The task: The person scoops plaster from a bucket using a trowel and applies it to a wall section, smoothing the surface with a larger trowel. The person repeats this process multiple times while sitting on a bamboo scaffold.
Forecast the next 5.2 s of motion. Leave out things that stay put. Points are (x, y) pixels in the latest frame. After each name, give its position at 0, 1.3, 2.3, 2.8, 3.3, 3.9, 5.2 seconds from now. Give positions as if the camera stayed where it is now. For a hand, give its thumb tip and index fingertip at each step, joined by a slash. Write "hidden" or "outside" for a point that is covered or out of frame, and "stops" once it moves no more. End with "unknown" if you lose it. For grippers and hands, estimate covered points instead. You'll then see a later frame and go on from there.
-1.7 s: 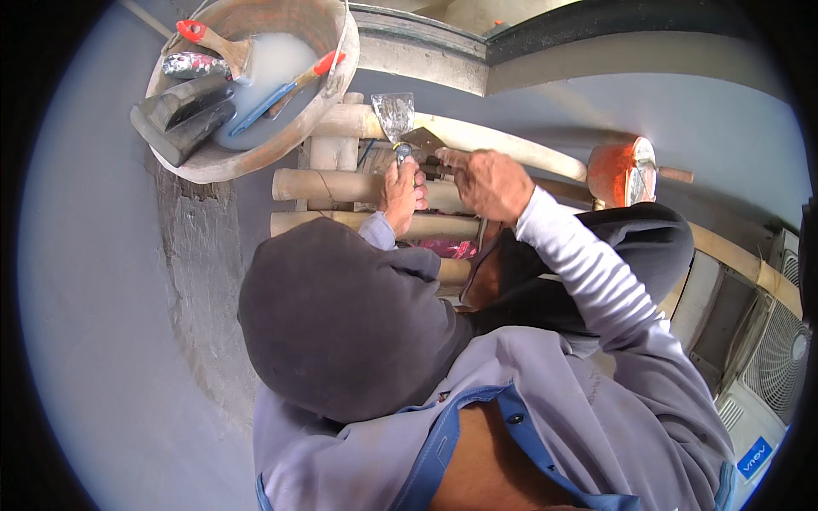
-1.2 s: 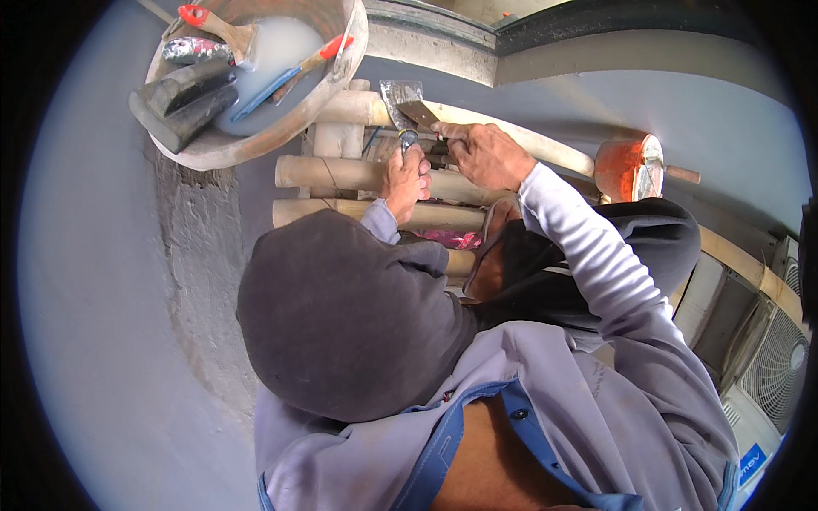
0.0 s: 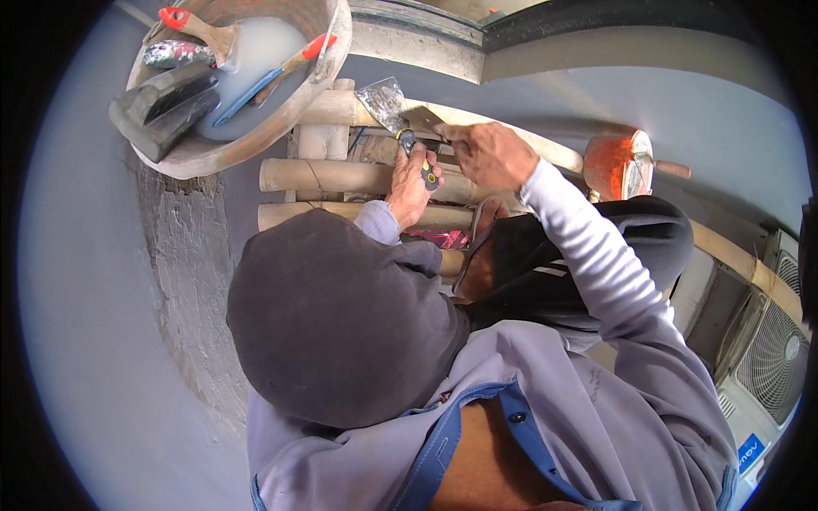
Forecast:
narrow putty knife with red and black handle: (444, 133) (440, 112) (433, 137) (431, 123) (425, 112) (435, 126) (437, 120)
left hand: (422, 144)/(423, 150) (411, 148)/(409, 156) (411, 160)/(412, 167) (413, 164)/(413, 172) (411, 166)/(412, 174) stops
right hand: (461, 144)/(444, 128) (451, 130)/(436, 118) (442, 146)/(423, 129) (444, 134)/(423, 119) (440, 129)/(422, 113) (444, 151)/(434, 132) (450, 150)/(435, 128)

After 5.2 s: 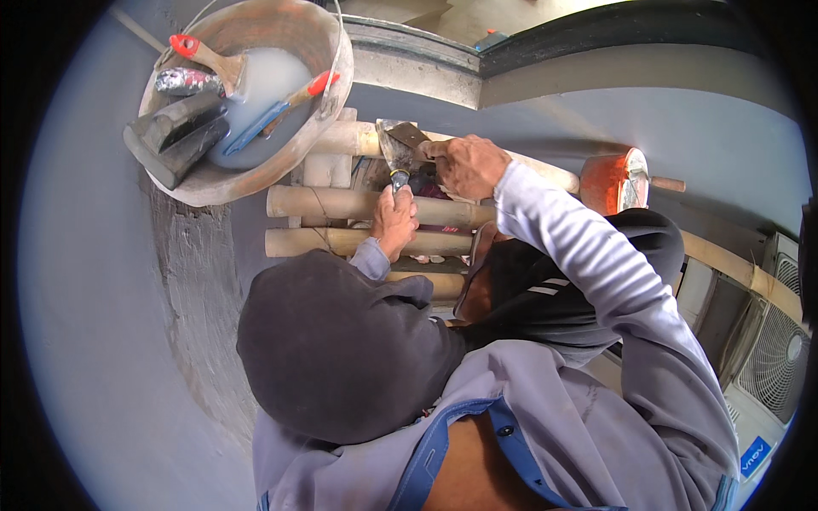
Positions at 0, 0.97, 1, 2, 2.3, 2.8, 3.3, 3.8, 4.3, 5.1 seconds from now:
wide putty knife with black and yellow handle: (399, 170) (396, 175) (398, 174) (392, 172) (388, 160) (201, 102) (217, 86) (217, 83) (212, 86) (181, 92)
narrow putty knife with red and black handle: (431, 148) (431, 182) (430, 177) (433, 152) (506, 49) (288, 0) (270, 60) (268, 64) (280, 56) hidden
left hand: (403, 191)/(405, 196) (406, 192)/(407, 196) (407, 190)/(407, 195) (401, 192)/(403, 196) (376, 191)/(382, 193) (181, 112)/(166, 120) (205, 81)/(190, 92) (193, 111)/(193, 97) (188, 106)/(183, 100) (172, 86)/(159, 95)
right hand: (445, 177)/(430, 156) (449, 198)/(429, 173) (448, 193)/(430, 169) (449, 168)/(437, 157) (518, 65)/(497, 45) outside (284, 52)/(275, 40) (282, 59)/(276, 47) (289, 45)/(276, 33) (259, 56)/(245, 43)

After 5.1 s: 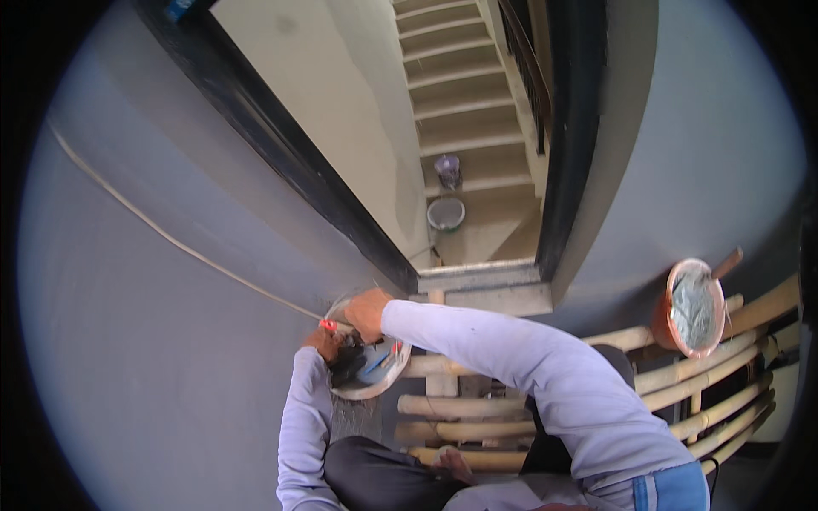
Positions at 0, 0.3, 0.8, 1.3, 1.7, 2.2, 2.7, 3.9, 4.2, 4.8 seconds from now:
wide putty knife with black and yellow handle: (346, 336) (346, 336) (347, 336) (347, 337) (363, 339) (354, 342) (362, 338) (371, 340) (364, 346) (352, 361)
narrow putty knife with red and black handle: hidden hidden hidden (370, 306) (383, 313) (365, 312) (375, 311) (380, 330) (378, 317) (373, 317)
left hand: (340, 333)/(334, 335) (331, 330)/(318, 339) (331, 339)/(329, 327) (341, 345)/(336, 339) (355, 347)/(351, 339) (354, 348)/(349, 341) (357, 346)/(352, 337) (357, 347)/(355, 349) (350, 355)/(344, 358) (348, 386)/(339, 376)
right hand: (371, 334)/(365, 325) (372, 333)/(364, 325) (344, 325)/(343, 312) (362, 307)/(362, 297) (370, 310)/(372, 304) (363, 313)/(364, 307) (370, 311)/(371, 306) (375, 332)/(380, 324) (380, 305)/(384, 308) (396, 331)/(388, 316)

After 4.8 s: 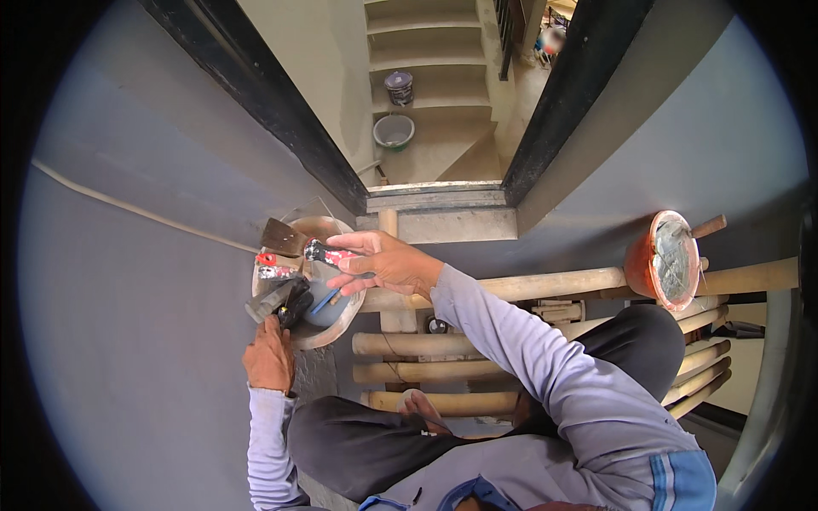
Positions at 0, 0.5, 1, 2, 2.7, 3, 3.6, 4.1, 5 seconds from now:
wide putty knife with black and yellow handle: (290, 304) (330, 293) (441, 302) (446, 304) (448, 306) stops
narrow putty knife with red and black handle: (313, 249) (366, 202) (460, 295) (453, 294) (458, 306) (457, 306) (458, 308) (456, 299) (452, 297)
left hand: (288, 337)/(277, 325) (333, 325)/(337, 319) (452, 317)/(454, 315) (453, 319)/(454, 324) (455, 323)/(456, 327) (454, 323)/(456, 326) (457, 325)/(457, 326) (457, 324)/(458, 327) (456, 330)/(456, 333)
right hand: (343, 266)/(331, 246) (377, 220)/(369, 201) (475, 311)/(467, 289) (468, 311)/(455, 298) (468, 322)/(461, 308) stops

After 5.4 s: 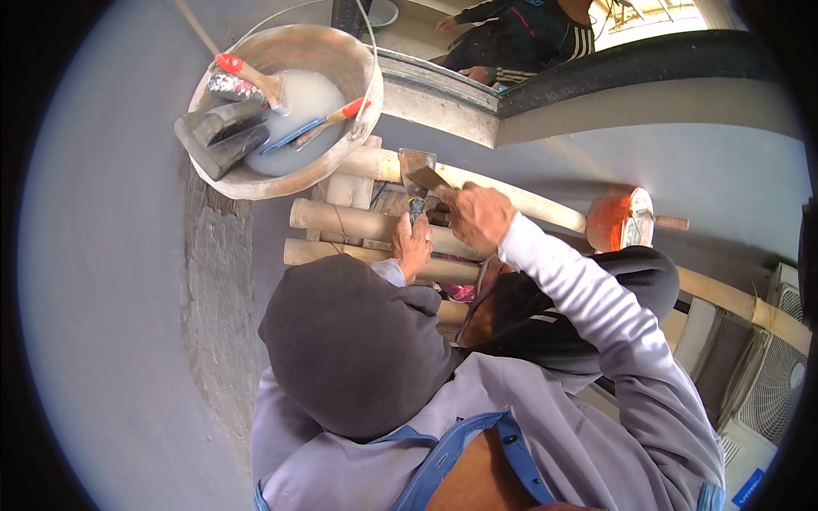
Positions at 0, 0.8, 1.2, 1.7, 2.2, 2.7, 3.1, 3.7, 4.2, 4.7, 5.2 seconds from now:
narrow putty knife with red and black handle: (447, 192) (449, 188) (461, 203) (458, 201) (465, 182) (467, 180) (457, 203) (446, 189) (448, 190) stops
right hand: (456, 213)/(448, 192) (463, 223)/(449, 195) (471, 233)/(460, 206) (470, 233)/(458, 208) (477, 212)/(468, 195) (481, 200)/(465, 186) (467, 216)/(450, 195) (458, 202)/(441, 183) (457, 202)/(439, 183) (460, 212)/(442, 192) (465, 211)/(447, 190)

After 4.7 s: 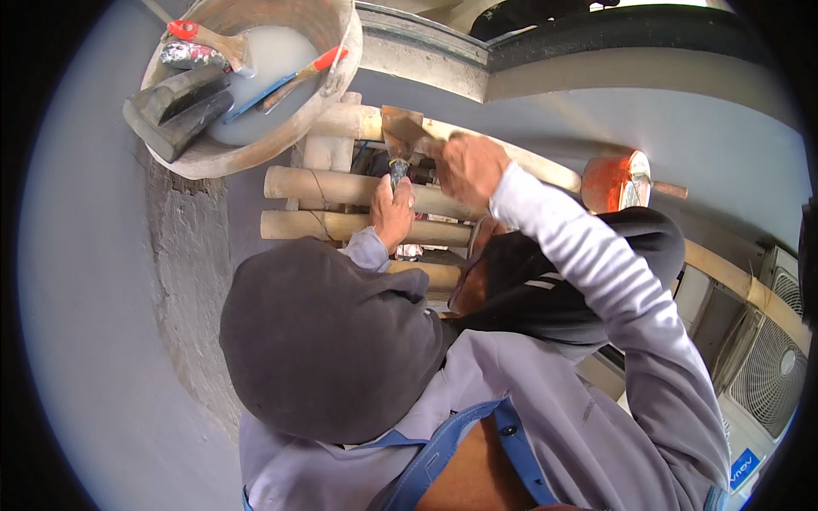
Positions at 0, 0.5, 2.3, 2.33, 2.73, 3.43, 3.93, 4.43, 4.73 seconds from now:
wide putty knife with black and yellow handle: (399, 158) (402, 157) (393, 157) (393, 155) (381, 72) (241, 57) (213, 70) (223, 53) (227, 48)
narrow putty knife with red and black handle: (432, 144) (434, 141) (430, 112) (428, 108) (523, 46) (482, 29) outside (263, 39) (268, 43)
left hand: (401, 178)/(400, 186) (402, 179)/(399, 187) (397, 178)/(395, 186) (398, 177)/(396, 185) (358, 103)/(370, 130) (230, 79)/(212, 69) (215, 67)/(203, 65) (219, 54)/(204, 63) (225, 44)/(210, 58)
right hand: (444, 171)/(423, 150) (451, 169)/(429, 147) (448, 128)/(436, 122) (448, 122)/(436, 116) (524, 55)/(512, 50) (496, 36)/(497, 33) outside (289, 30)/(282, 18) (289, 31)/(280, 19)

